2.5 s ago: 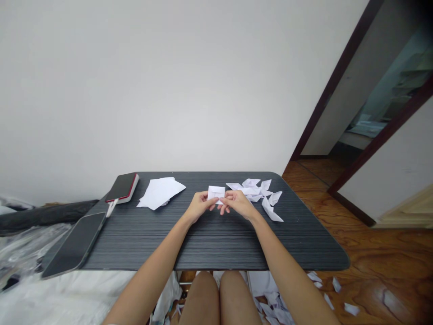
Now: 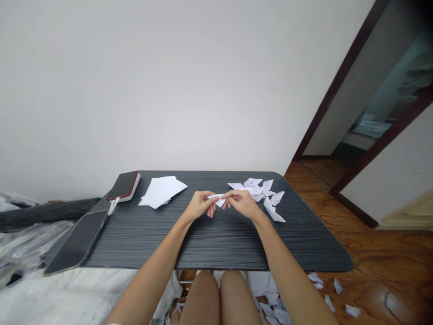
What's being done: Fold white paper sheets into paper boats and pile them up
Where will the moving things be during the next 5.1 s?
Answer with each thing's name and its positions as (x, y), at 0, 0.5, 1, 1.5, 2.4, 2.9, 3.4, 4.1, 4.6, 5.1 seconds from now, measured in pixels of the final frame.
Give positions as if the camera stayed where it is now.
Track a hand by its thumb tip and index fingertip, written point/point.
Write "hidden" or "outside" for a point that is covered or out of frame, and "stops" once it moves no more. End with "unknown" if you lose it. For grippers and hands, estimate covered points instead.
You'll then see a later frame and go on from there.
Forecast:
left hand: (220, 198)/(220, 202) (218, 195)/(219, 202) (219, 197)/(222, 206) (216, 195)/(220, 200) (218, 198)/(220, 197) (216, 202)/(219, 199) (213, 193)/(217, 192) (223, 201)/(224, 201) (225, 202)/(226, 213) (220, 199)/(223, 200)

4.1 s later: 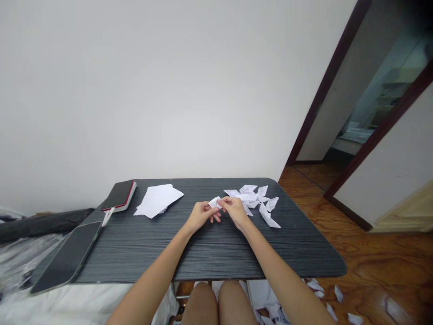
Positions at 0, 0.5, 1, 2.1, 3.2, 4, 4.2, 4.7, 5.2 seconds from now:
left hand: (219, 208)/(220, 208) (221, 209)/(222, 220) (217, 206)/(219, 207) (209, 201)/(215, 203) (214, 210)/(218, 207) (215, 206)/(216, 208) (214, 205)/(218, 208) (217, 212)/(216, 210) (206, 198)/(206, 207)
right hand: (218, 201)/(217, 205) (218, 200)/(218, 209) (216, 202)/(213, 203) (224, 195)/(220, 199) (220, 212)/(216, 208) (218, 204)/(218, 200) (220, 202)/(217, 202) (216, 212)/(216, 210) (224, 203)/(222, 210)

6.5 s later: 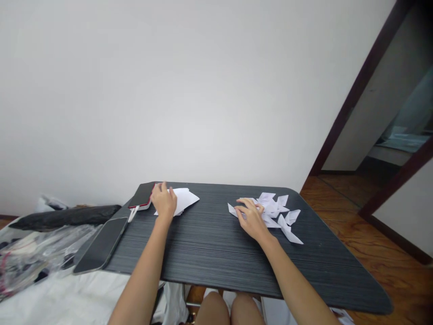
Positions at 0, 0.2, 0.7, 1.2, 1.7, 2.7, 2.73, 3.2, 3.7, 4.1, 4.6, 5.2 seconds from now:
white folded paper boat: (235, 211) (234, 210) (235, 211) (238, 215) (238, 215) (238, 215) (238, 215) (238, 215) (238, 215) (239, 209) (249, 210) (249, 210)
white paper sheet: (182, 200) (182, 200) (182, 200) (182, 200) (182, 200) (182, 200) (182, 200) (182, 200) (180, 201) (180, 200) (196, 200) (214, 214)
left hand: (172, 189)/(168, 184) (153, 192)/(145, 192) (132, 206)/(137, 199) (131, 206)/(139, 201) (132, 205)/(138, 198) (138, 187)/(142, 188) (137, 184)/(140, 185) (139, 189)/(148, 192) (185, 212)/(185, 208) (179, 217)/(179, 209) (191, 204)/(192, 207) (223, 201)/(225, 201)
right hand: (238, 210)/(234, 211) (236, 210)/(232, 212) (225, 216)/(220, 215) (218, 221)/(214, 221) (218, 221)/(214, 221) (218, 221)/(214, 222) (218, 221)/(214, 222) (217, 222)/(213, 224) (218, 221)/(214, 224) (227, 216)/(222, 217) (224, 213)/(221, 202) (229, 204)/(224, 207)

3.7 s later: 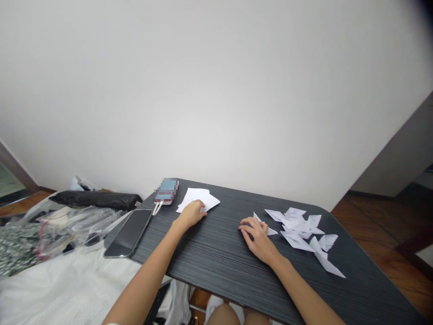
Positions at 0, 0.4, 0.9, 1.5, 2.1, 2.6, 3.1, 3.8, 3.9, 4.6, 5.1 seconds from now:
white folded paper boat: (267, 227) (267, 220) (278, 223) (278, 223) (278, 223) (278, 223) (278, 223) (278, 223) (278, 223) (278, 223) hidden
white paper sheet: (202, 200) (201, 200) (219, 203) (237, 221) (249, 217) (250, 224) (252, 226) (237, 227) (235, 229) (232, 228) (241, 221)
left hand: (207, 214)/(206, 209) (202, 217)/(201, 209) (218, 207)/(218, 210) (253, 210)/(253, 210) (257, 210)/(255, 210) (258, 208)/(256, 210) (259, 208)/(256, 210) (237, 207)/(236, 211) (237, 209)/(237, 212) (232, 207)/(233, 209) (245, 209)/(244, 211)
right hand: (244, 230)/(238, 231) (253, 226)/(247, 226) (251, 222)/(248, 210) (258, 214)/(252, 216) (267, 209)/(264, 209) (266, 211)/(264, 212) (270, 212)/(273, 217) (264, 233)/(254, 232) (260, 234)/(250, 234) (258, 240)/(252, 239) (259, 219)/(259, 220)

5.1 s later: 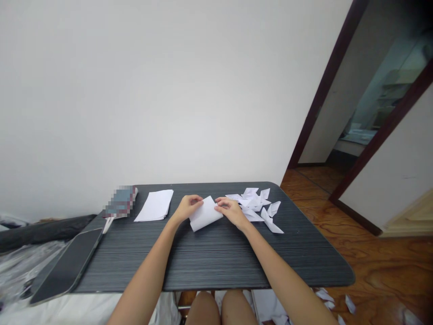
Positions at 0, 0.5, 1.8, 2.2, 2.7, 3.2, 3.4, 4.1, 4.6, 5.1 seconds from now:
white paper sheet: (205, 214) (208, 222) (214, 229) (212, 213) (212, 210) (207, 200) (210, 203) (201, 199) (218, 201) (216, 207)
left hand: (203, 202)/(204, 204) (211, 205)/(215, 208) (217, 211)/(215, 216) (208, 199)/(209, 203) (205, 195)/(205, 200) (196, 191)/(198, 193) (206, 199)/(209, 189) (192, 192)/(193, 194) (207, 198)/(208, 201) (209, 197)/(210, 205)
right hand: (215, 208)/(216, 209) (214, 209)/(218, 209) (215, 207)/(219, 210) (219, 201)/(217, 203) (219, 203)/(217, 207) (216, 205)/(216, 209) (218, 206)/(216, 209) (223, 200)/(220, 204) (219, 200)/(217, 199) (220, 206)/(212, 199)

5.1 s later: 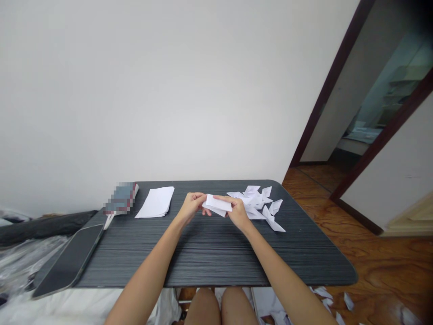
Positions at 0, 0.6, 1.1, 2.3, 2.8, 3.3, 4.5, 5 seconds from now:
white paper sheet: (217, 205) (220, 202) (219, 205) (221, 207) (220, 219) (222, 217) (220, 212) (209, 209)
left hand: (210, 195)/(211, 203) (213, 201)/(212, 206) (210, 195)/(217, 200) (216, 201)/(215, 211) (215, 207)/(211, 218) (218, 210)/(218, 216) (214, 204)/(213, 212) (206, 195)/(204, 205)
right hand: (221, 204)/(213, 197) (222, 199)/(219, 200) (225, 204)/(216, 200) (228, 207)/(218, 202) (221, 206)/(217, 202) (221, 206)/(222, 206) (220, 201)/(218, 207) (214, 208)/(215, 216)

